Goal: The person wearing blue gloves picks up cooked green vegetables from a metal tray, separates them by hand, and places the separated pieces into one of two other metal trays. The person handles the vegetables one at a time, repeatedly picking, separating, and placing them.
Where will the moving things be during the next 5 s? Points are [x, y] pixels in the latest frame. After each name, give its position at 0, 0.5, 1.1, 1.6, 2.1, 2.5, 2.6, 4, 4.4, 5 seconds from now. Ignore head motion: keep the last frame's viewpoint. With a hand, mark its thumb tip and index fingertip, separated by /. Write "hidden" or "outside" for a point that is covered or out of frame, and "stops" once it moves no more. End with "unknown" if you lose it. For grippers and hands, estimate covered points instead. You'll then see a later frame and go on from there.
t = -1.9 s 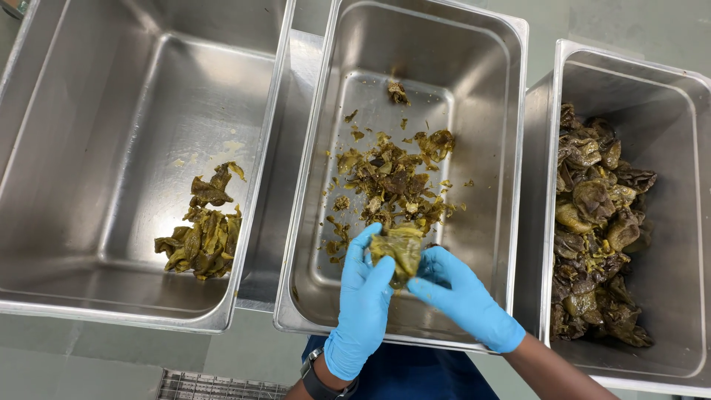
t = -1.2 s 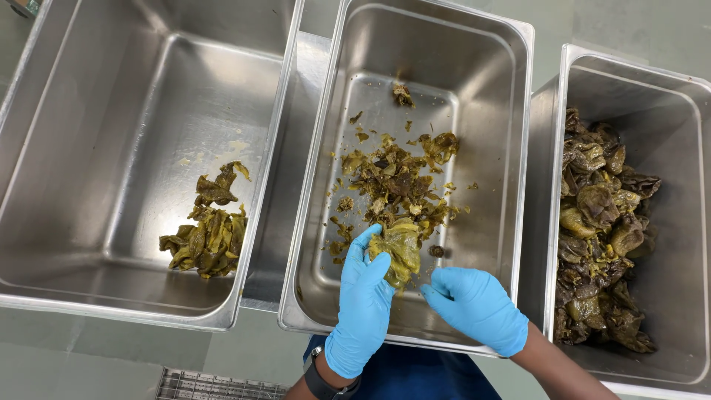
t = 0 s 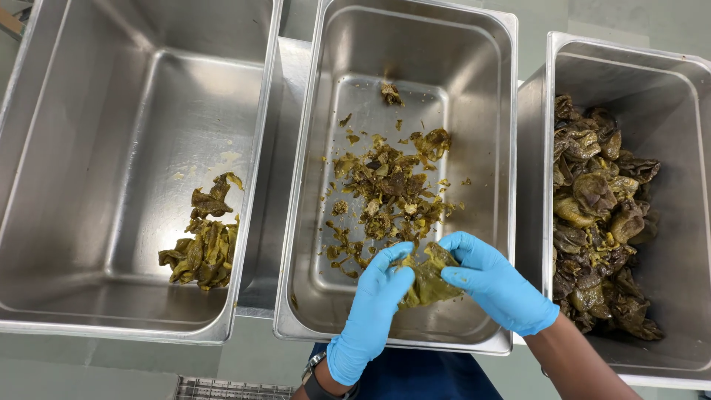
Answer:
roasted green pepper: [428, 278] [431, 265] [428, 269] [452, 250] [392, 267] [401, 277] [401, 276] [396, 274] [393, 270] [389, 260]
left hand: [409, 276]/[408, 246] [409, 279]/[404, 242] [367, 256]/[407, 246] [375, 253]/[395, 238] [327, 257]/[384, 240] [363, 265]/[394, 247] [366, 267]/[393, 247] [404, 287]/[399, 244] [381, 269]/[390, 243] [369, 260]/[387, 234]
right hand: [445, 272]/[438, 251] [449, 258]/[439, 235] [447, 263]/[437, 238] [458, 251]/[449, 227] [411, 330]/[404, 317] [451, 259]/[437, 242] [448, 261]/[437, 245] [419, 282]/[425, 247] [430, 279]/[438, 256] [386, 297]/[390, 285]

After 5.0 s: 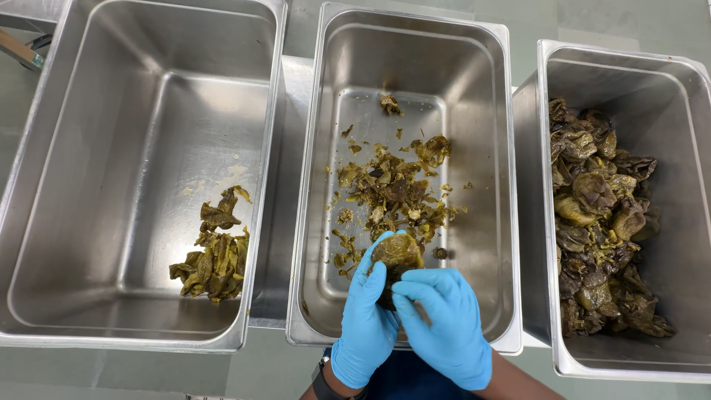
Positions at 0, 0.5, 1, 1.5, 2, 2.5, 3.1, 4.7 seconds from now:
roasted green pepper: [397, 262] [397, 270] [393, 270] [402, 270] [399, 271] [400, 271] [404, 276] [426, 235]
left hand: [377, 263]/[394, 237] [371, 264]/[393, 240] [368, 263]/[393, 238] [386, 267]/[401, 241] [386, 266]/[398, 240] [411, 272]/[411, 251] [400, 267]/[404, 253] unknown
right hand: [395, 299]/[399, 287] [421, 256]/[428, 247] [413, 317]/[410, 299] [416, 278]/[427, 245] [423, 278]/[421, 252] [424, 278]/[424, 264] [444, 270]/[429, 259] [442, 255]/[433, 241]

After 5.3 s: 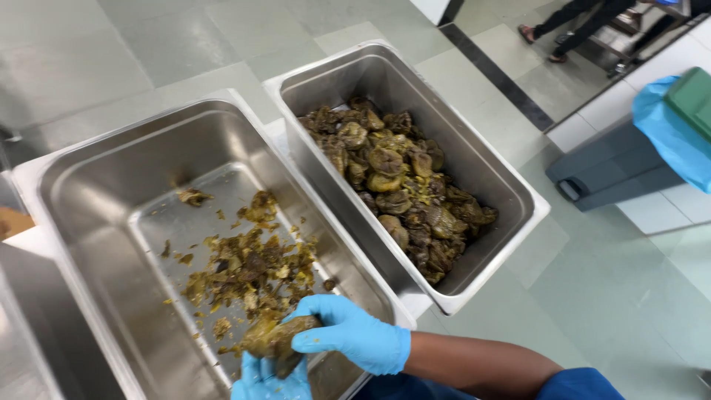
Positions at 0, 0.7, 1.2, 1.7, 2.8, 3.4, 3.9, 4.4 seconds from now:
roasted green pepper: [280, 338] outside [303, 383] [284, 385] [261, 398] [263, 380] [267, 383] outside
left hand: [247, 389]/[267, 355] outside/[281, 369] outside/[293, 374] outside/[278, 372] outside/[248, 385] outside/[257, 378] outside/[251, 381] outside/[238, 388]
right hand: [299, 342]/[291, 331] outside [291, 375]/[274, 378] [263, 390]/[236, 381] outside/[265, 394] outside/[286, 393] outside outside

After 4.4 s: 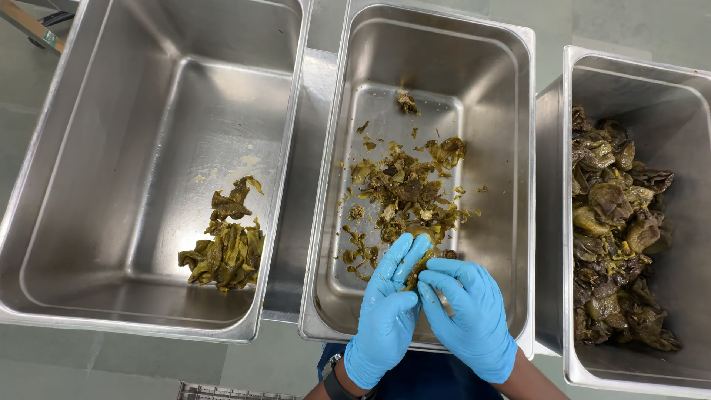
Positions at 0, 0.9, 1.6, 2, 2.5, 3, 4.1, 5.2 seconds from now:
roasted green pepper: [422, 264] hidden hidden hidden hidden hidden hidden [398, 227]
thin brown scrap of pepper skin: hidden hidden hidden hidden hidden [446, 264] [459, 254] [483, 227]
left hand: [407, 298]/[408, 237] [406, 272]/[404, 241] [411, 270]/[409, 244] [428, 275]/[415, 243] [419, 270]/[411, 244] [411, 268]/[407, 242] [406, 270]/[404, 237] [401, 275]/[409, 239]
right hand: [421, 288]/[425, 271] [433, 272]/[431, 264] [433, 271]/[433, 263] [440, 272]/[435, 266] [450, 271]/[438, 266] [461, 269]/[452, 265] [451, 262]/[460, 259] [490, 233]/[493, 224]

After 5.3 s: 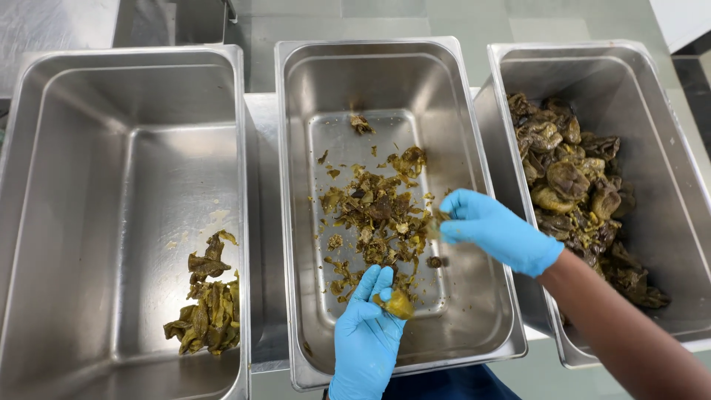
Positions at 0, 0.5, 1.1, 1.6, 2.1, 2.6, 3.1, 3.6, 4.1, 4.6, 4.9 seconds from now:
roasted green pepper: [378, 251] [378, 251] [378, 251] [378, 251] [378, 251] [378, 251] [378, 251] [378, 251] [380, 273] [412, 276] [417, 281]
small yellow-green piece of pepper flesh: [397, 304] [391, 301] [385, 298] [406, 288] [278, 294] hidden hidden hidden hidden hidden hidden
thin brown scrap of pepper skin: [437, 222] [382, 169] hidden hidden hidden hidden hidden hidden hidden hidden hidden
left hand: [377, 310]/[377, 270] [372, 306]/[372, 267] [359, 306]/[361, 268] [349, 305]/[353, 273] [356, 292]/[364, 276] [349, 290]/[355, 279] [274, 351]/[272, 315] [328, 313]/[317, 285] [327, 314]/[318, 287] [338, 305]/[333, 277] [362, 300]/[393, 286]
right hand: [445, 232]/[440, 221] [384, 162]/[381, 144] [401, 255]/[374, 271] [422, 285]/[408, 273] [292, 299]/[276, 281] [147, 259]/[133, 233] [392, 271]/[383, 258] [379, 288]/[385, 273] [380, 285]/[377, 274] [417, 287]/[410, 272] [411, 280]/[389, 261]

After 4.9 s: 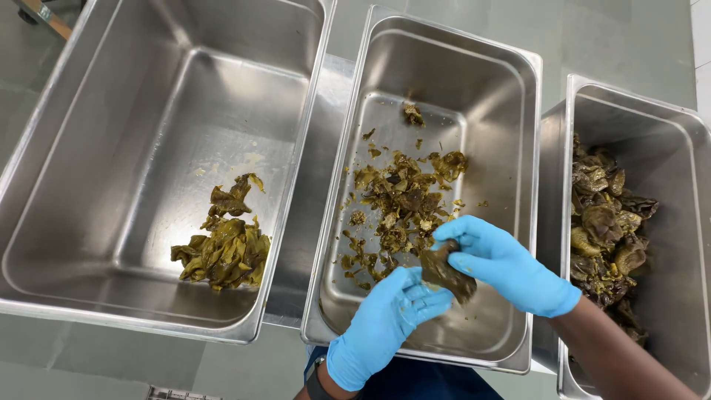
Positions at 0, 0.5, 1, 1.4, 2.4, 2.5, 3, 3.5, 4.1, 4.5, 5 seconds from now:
roasted green pepper: [447, 270] [436, 263] [439, 265] [425, 257] [435, 272] [443, 265] [427, 280] [434, 273] [433, 276] [436, 282] [431, 282]
left hand: [403, 268]/[435, 264] [385, 264]/[407, 251] [386, 260]/[408, 247] [368, 259]/[410, 248] [391, 265]/[414, 264] [389, 264]/[406, 254] [408, 293]/[411, 249] [418, 284]/[411, 262] [425, 285]/[429, 268] [416, 282]/[428, 267] [409, 275]/[417, 262]
right hand: [455, 263]/[437, 240] [443, 253]/[429, 230] [440, 262]/[428, 239] [422, 317]/[408, 291] [447, 270]/[436, 257] [450, 268]/[439, 253] [429, 285]/[418, 272] [438, 274]/[433, 258] [434, 291]/[429, 270] [436, 285]/[429, 266] [440, 290]/[434, 270]

